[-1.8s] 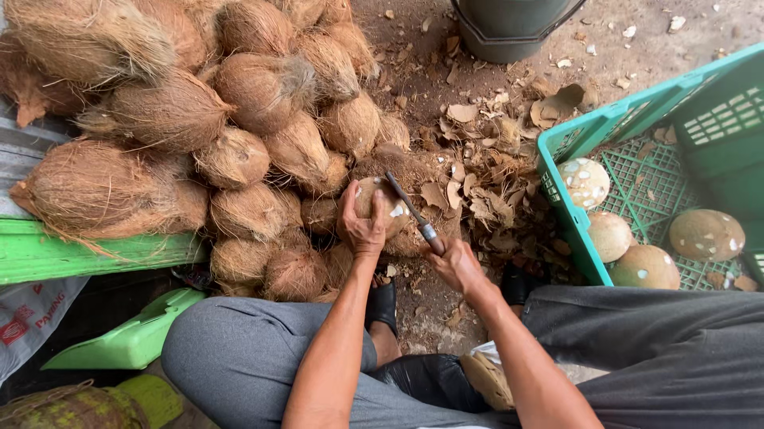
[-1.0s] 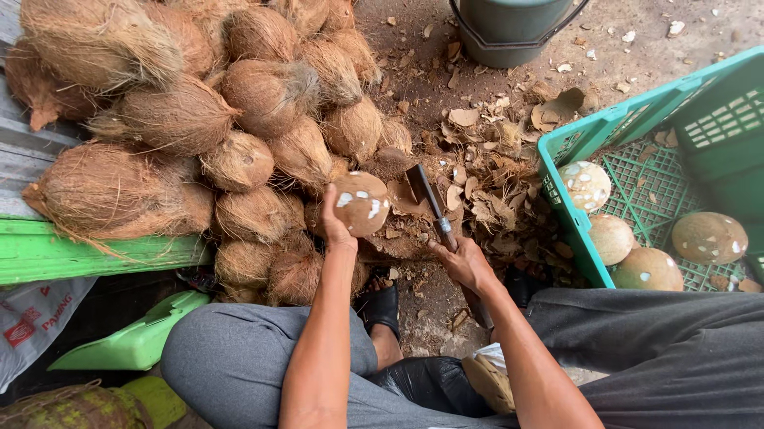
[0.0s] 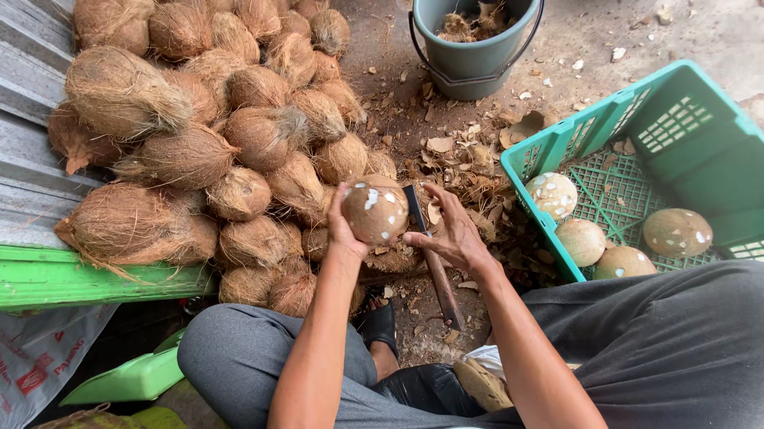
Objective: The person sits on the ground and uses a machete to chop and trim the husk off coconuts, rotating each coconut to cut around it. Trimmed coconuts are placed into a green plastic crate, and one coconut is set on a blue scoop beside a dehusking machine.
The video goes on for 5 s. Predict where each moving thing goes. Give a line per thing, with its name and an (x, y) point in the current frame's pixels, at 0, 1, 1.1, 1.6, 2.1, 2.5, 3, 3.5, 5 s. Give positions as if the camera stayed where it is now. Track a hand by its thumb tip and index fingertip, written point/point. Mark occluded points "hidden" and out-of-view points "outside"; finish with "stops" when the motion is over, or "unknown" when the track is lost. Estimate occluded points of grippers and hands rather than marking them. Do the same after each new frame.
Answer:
machete with wooden handle: (431, 255) (431, 255) (431, 255) (431, 255) (431, 255) (431, 255) (431, 255) (431, 255) (457, 219)
peeled coconut with white spots: (375, 210) (116, 271) (37, 399) outside outside outside outside outside outside
left hand: (342, 183)/(357, 187) (106, 256)/(175, 166) (81, 367)/(115, 273) outside outside outside outside outside (98, 329)/(29, 310)
right hand: (406, 240)/(430, 185) (202, 249)/(167, 157) (173, 344)/(88, 227) (306, 253)/(282, 230) (358, 209)/(343, 184) (364, 201)/(350, 174) (361, 204)/(349, 179) (415, 160)/(409, 148) (476, 243)/(484, 234)

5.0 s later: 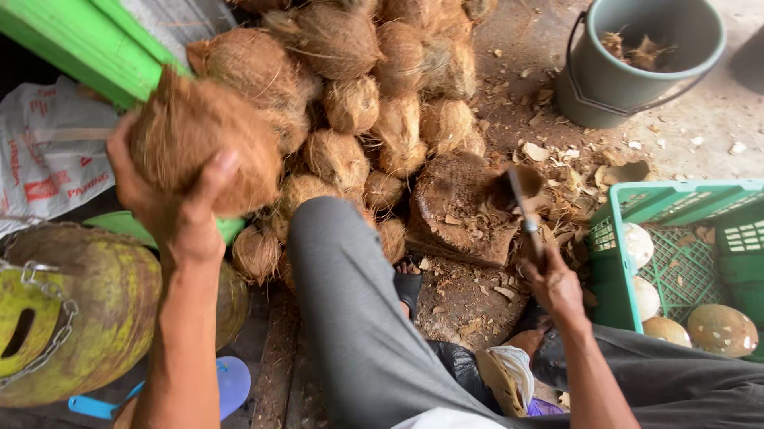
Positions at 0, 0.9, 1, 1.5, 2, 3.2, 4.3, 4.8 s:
machete with wooden handle: (530, 226) (553, 223) (520, 227) (559, 209) (556, 228) (494, 242) (494, 236) (483, 243)
brown fibrous coconut: (205, 145) (443, 198) (438, 201) (440, 207) (444, 209) (442, 212) stops
left hand: (225, 158)/(153, 110) (462, 215)/(438, 166) (460, 192)/(431, 159) (437, 171)/(431, 187) (447, 179)/(441, 187) (467, 206)/(447, 169) (449, 183)/(439, 187) (446, 181)/(430, 177)
right hand: (523, 258)/(532, 253) (525, 258)/(534, 253) (502, 263)/(509, 258) (512, 241)/(525, 244) (505, 243)/(509, 259) (470, 257)/(478, 275) (467, 256)/(473, 272) (458, 261)/(464, 277)

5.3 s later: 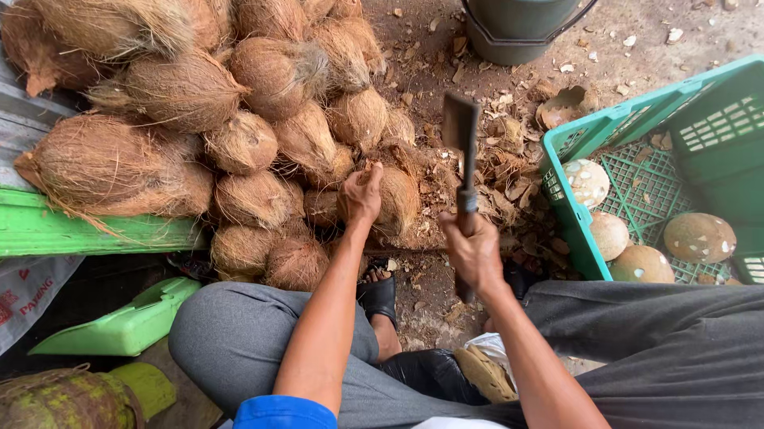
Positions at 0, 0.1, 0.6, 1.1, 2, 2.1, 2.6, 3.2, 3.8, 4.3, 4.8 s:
machete with wooden handle: (467, 200) (433, 222) (439, 216) (451, 201) (435, 220) (448, 208) (469, 197) (472, 199) (479, 209) (452, 222) (446, 218)
brown fibrous coconut: (386, 199) (387, 205) (390, 210) (386, 202) (387, 200) (387, 204) (390, 205) (394, 186) stops
left hand: (376, 167)/(362, 176) (375, 167)/(363, 176) (378, 171)/(366, 180) (366, 167)/(367, 190) (382, 166)/(364, 166) (392, 172)/(368, 155) (379, 168)/(369, 187) (378, 165)/(364, 177) (377, 161)/(374, 176) (382, 160)/(384, 180) (381, 159)/(382, 174)
right hand: (440, 226)/(444, 237) (430, 237)/(431, 245) (431, 240)/(436, 249) (434, 229)/(441, 245) (425, 243)/(434, 250) (430, 231)/(442, 244) (450, 221)/(462, 236) (456, 224)/(465, 238) (452, 219)/(453, 236) (438, 233)/(452, 246) (437, 248)/(441, 258)

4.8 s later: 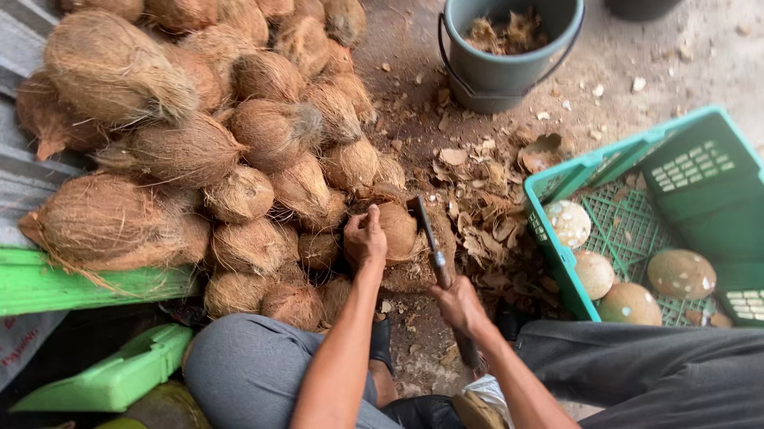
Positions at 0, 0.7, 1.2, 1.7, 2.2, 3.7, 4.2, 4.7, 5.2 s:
machete with wooden handle: (438, 259) (499, 225) (514, 220) (475, 239) (441, 260) (458, 244) (490, 224) (468, 243) (475, 220)
left hand: (373, 203)/(375, 217) (383, 200)/(379, 226) (386, 203)/(383, 217) (386, 209)/(382, 221) (389, 209)/(380, 225) (378, 210)/(378, 222) (385, 214)/(383, 223) (384, 214)/(384, 227) (395, 208)/(377, 213)
right hand: (430, 289)/(434, 300) (466, 254)/(475, 274) (465, 248)/(469, 268) (442, 251)/(451, 269) (431, 272)/(442, 285) (443, 267)/(450, 281) (451, 251)/(458, 269) (439, 257)/(449, 274) (452, 247)/(464, 260)

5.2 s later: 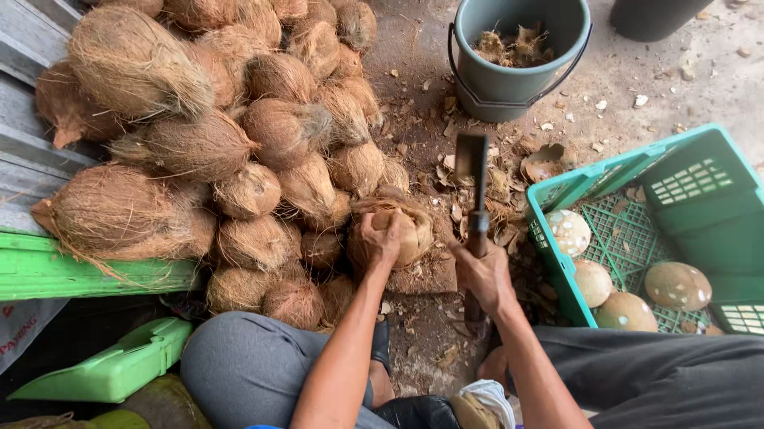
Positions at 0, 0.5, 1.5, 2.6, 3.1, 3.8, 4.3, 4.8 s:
machete with wooden handle: (477, 223) (473, 244) (447, 251) (453, 265) (439, 270) (484, 236) (459, 254) (459, 254)
left hand: (398, 209)/(380, 213) (391, 208)/(382, 215) (377, 201)/(380, 214) (364, 214)/(372, 225) (361, 219)/(367, 228) (360, 216)/(370, 231) (370, 212)/(377, 224) (361, 199)/(361, 214)
right hand: (454, 249)/(465, 262) (447, 265)/(450, 280) (439, 271)/(449, 284) (427, 276)/(433, 290) (420, 285)/(429, 291) (459, 259)/(468, 276) (430, 268)/(434, 222) (418, 253)/(408, 224)

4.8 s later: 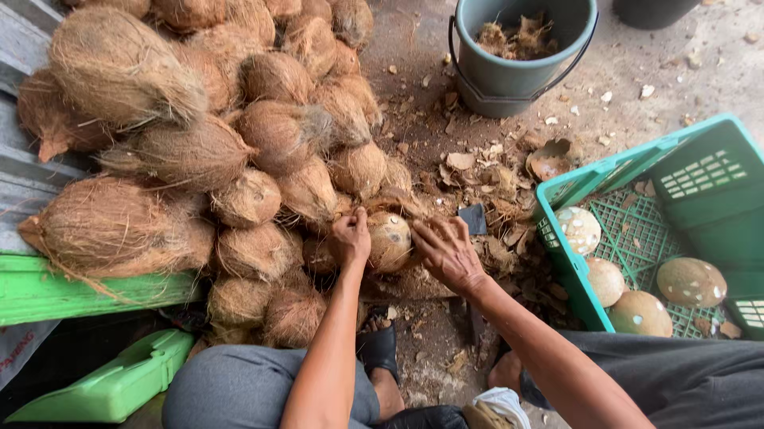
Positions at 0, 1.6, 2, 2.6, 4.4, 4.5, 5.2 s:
brown fibrous coconut: (386, 241) (395, 230) (395, 234) (382, 235) (399, 225) stops
torn piece of coconut husk: (418, 212) (513, 234) (493, 31) (493, 31) hidden hidden hidden
torn piece of coconut husk: hidden hidden hidden (424, 221) (488, 30) stops
left hand: (362, 203)/(362, 219) (419, 224)/(394, 209) (418, 220)/(392, 204) (401, 234)/(384, 204) (425, 220)/(400, 198) (412, 202)/(383, 200) (403, 198)/(373, 201)
right hand: (422, 256)/(411, 227) (547, 208)/(508, 207) (451, 213)/(425, 175) (423, 240)/(417, 239) (493, 65)/(521, 16) (477, 132)/(464, 132) (431, 376)/(435, 370)

